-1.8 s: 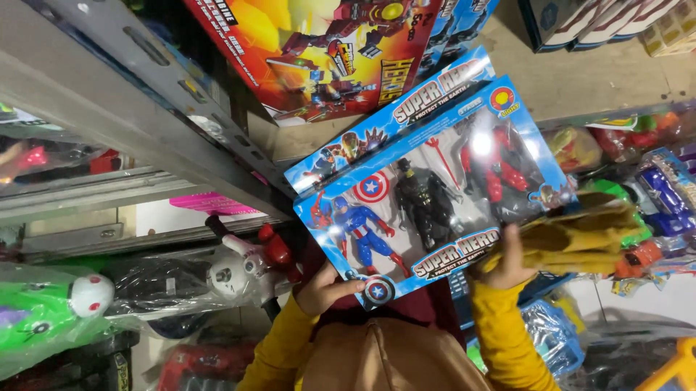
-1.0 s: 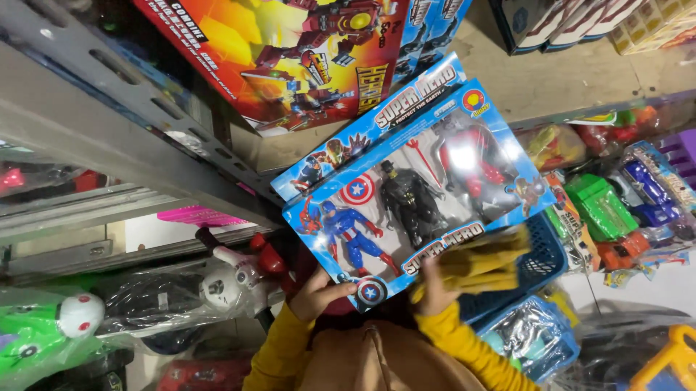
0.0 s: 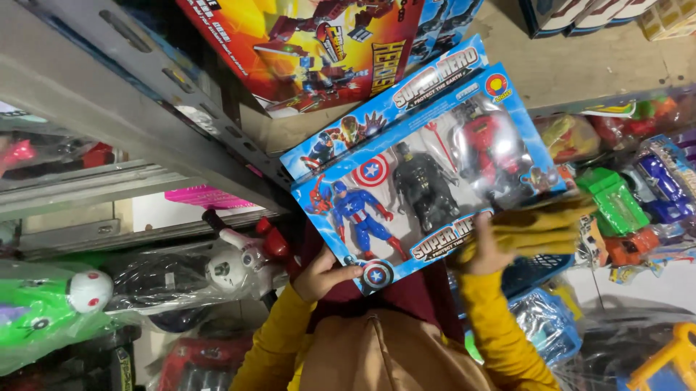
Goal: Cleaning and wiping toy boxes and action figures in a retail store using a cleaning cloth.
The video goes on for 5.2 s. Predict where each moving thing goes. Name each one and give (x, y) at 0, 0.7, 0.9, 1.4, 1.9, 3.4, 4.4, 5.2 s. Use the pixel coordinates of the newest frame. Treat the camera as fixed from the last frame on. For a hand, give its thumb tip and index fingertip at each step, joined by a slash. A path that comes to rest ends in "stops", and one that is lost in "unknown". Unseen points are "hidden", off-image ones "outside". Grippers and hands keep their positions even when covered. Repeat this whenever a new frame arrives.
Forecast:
blue Super Hero action figure box: (422, 169) (387, 172) (388, 169) (384, 180) (380, 186) (383, 188) (382, 195) (437, 215)
yellow striped cleaning cloth: (535, 228) (439, 176) (375, 221) (385, 137) (397, 199) (328, 208) (460, 178) (619, 68)
left hand: (358, 273)/(361, 240) (314, 244)/(309, 209) (308, 230)/(295, 199) (299, 232)/(290, 201) (287, 229)/(281, 197) (289, 230)/(287, 203) (288, 234)/(283, 202) (315, 237)/(319, 203)
right hand: (450, 242)/(481, 217) (425, 208)/(419, 167) (370, 233)/(359, 197) (335, 197)/(329, 151) (368, 231)/(361, 185) (337, 240)/(289, 207) (445, 208)/(438, 174) (583, 134)/(664, 72)

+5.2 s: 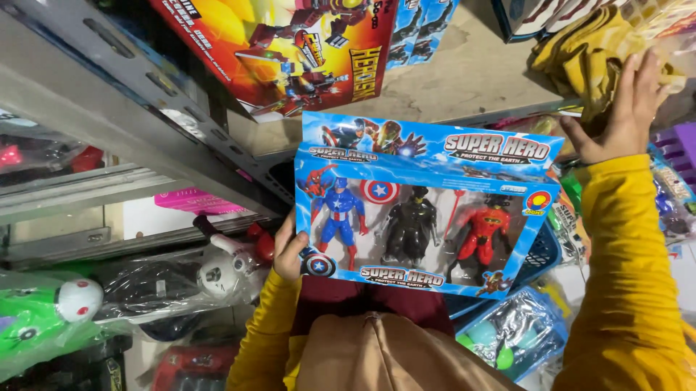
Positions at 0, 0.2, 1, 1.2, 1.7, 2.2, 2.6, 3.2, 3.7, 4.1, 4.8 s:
blue Super Hero action figure box: (422, 209) (423, 200) (437, 149) (470, 131) (505, 70) outside outside outside (457, 32) stops
yellow striped cleaning cloth: (598, 63) (615, 80) stops
blue Super Hero action figure box: (491, 214) (491, 214) (491, 214) (491, 214) (491, 214) (491, 214) (491, 214) (491, 214) (491, 214) (491, 214) (509, 203)
left hand: (304, 234)/(308, 201) (310, 245)/(307, 207) (403, 322)/(393, 275) (439, 298)/(433, 258) (492, 204)/(474, 139) (475, 82)/(464, 46) (461, 73)/(453, 32) (455, 71)/(450, 32) (489, 151)/(487, 93) (517, 228)/(509, 195) (474, 213)/(443, 202)
right hand: (560, 125)/(632, 62) (649, 177)/(617, 143) (484, 198)/(514, 144) (482, 215)/(500, 152) (522, 182)/(490, 144) (500, 51)/(501, 8) (474, 21)/outside (460, 23)/outside (542, 120)/(502, 76) (580, 237)/(555, 193) (548, 185)/(551, 180)

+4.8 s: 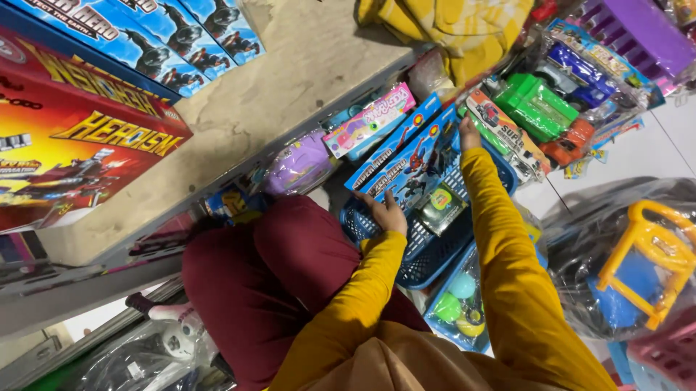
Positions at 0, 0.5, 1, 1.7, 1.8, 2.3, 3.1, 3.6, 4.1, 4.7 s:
yellow striped cleaning cloth: (457, 27) (457, 27) (457, 27) (457, 27) (457, 27) (457, 27) (289, 175) (210, 206) (185, 215) (142, 275)
blue Super Hero action figure box: (415, 165) (410, 166) (440, 188) outside outside (133, 268) (173, 257) (171, 252) (165, 255) (171, 248)
left hand: (386, 190)/(353, 189) (374, 201)/(353, 197) (372, 190)/(368, 190) (109, 334)/(75, 338) (90, 356)/(43, 350) (147, 301)/(91, 296) (153, 308)/(90, 298) (153, 308)/(103, 297) (150, 309)/(100, 299) (155, 310)/(114, 298)
right hand: (464, 115)/(467, 107) (448, 131)/(450, 114) (509, 156)/(518, 150) (455, 220)/(481, 186) (428, 205)/(440, 181) (315, 157)/(312, 122) (310, 218)/(291, 174) (217, 241)/(179, 201) (195, 233)/(143, 205) (161, 295)/(103, 291)

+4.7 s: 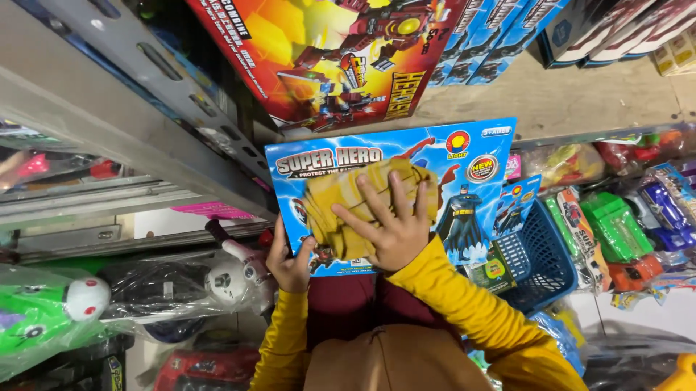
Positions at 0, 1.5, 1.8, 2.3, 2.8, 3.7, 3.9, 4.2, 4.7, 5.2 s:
yellow striped cleaning cloth: (368, 206) (441, 175) (462, 214) (460, 228) (431, 199) (355, 238) (338, 255) (329, 233) (367, 162) (371, 144)
blue Super Hero action figure box: (389, 198) (389, 191) (391, 192) (399, 190) (398, 189) (412, 189) (412, 193) (415, 193) (406, 195) (400, 195)
left hand: (313, 237)/(287, 209) (292, 231)/(284, 210) (292, 230)/(283, 210) (294, 229)/(284, 207) (293, 226)/(284, 201) (248, 244)/(273, 207) (258, 235)/(302, 212) (262, 240)/(293, 217) (321, 254)/(300, 212) (319, 250)/(299, 210)
right hand: (362, 229)/(337, 202) (420, 200)/(422, 160) (428, 243)/(436, 203) (431, 253)/(436, 217) (411, 222)/(410, 186) (349, 263)/(329, 235) (346, 270)/(317, 250) (331, 246)/(311, 220) (337, 201)/(333, 158) (353, 176)/(341, 137)

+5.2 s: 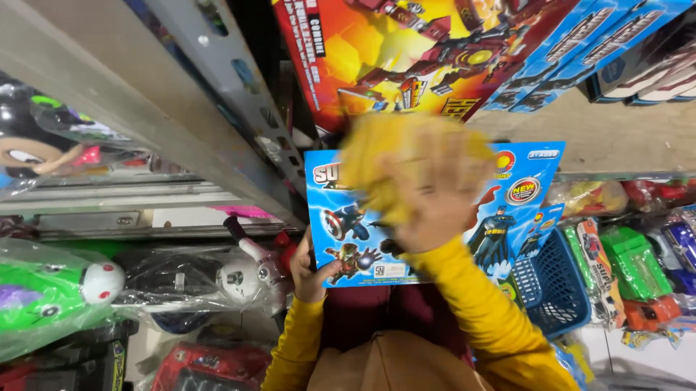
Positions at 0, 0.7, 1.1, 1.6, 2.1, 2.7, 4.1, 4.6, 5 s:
yellow striped cleaning cloth: (413, 165) (497, 201) (444, 259) (391, 251) (350, 244) (370, 210) (498, 237) (504, 260) (507, 254)
left hand: (340, 260)/(322, 217) (332, 250)/(317, 216) (328, 249)/(321, 219) (276, 252)/(319, 216) (266, 263)/(303, 230) (336, 260)/(319, 228) (334, 246)/(321, 228) (354, 246)/(327, 214) (352, 248)/(326, 215)
right hand: (390, 195)/(384, 155) (451, 234)/(461, 200) (426, 278)/(429, 243) (374, 279)/(360, 247) (356, 263)/(326, 239) (356, 230)/(338, 205) (484, 260)/(504, 227) (500, 274)/(511, 247) (509, 277)/(516, 244)

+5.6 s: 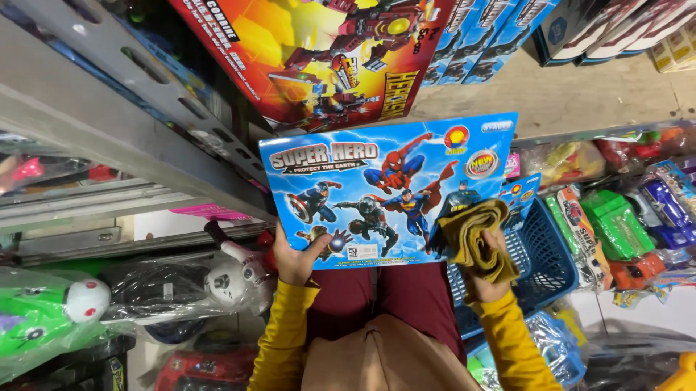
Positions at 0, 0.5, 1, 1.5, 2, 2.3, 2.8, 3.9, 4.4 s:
yellow striped cleaning cloth: (478, 239) (488, 249) (633, 218) (676, 320) (501, 181) (502, 169) (532, 169) (470, 165) (479, 161)
blue Super Hero action figure box: (386, 195) (394, 203) (443, 212) (456, 224) (354, 284) (338, 194) (390, 194) (389, 184) (389, 184)
left hand: (329, 236)/(302, 206) (331, 236)/(306, 205) (352, 270)/(288, 224) (383, 268)/(398, 273) (344, 265)/(332, 252) (346, 273)/(351, 257) (306, 241)/(278, 206) (327, 239)/(296, 209) (326, 239)/(295, 211)
right hand: (475, 253)/(486, 226) (474, 253)/(500, 219) (570, 238)/(617, 208) (575, 298)/(594, 284) (481, 201)/(503, 175) (474, 201)/(488, 171) (497, 192)/(523, 158) (441, 195)/(454, 143) (454, 186)/(465, 144)

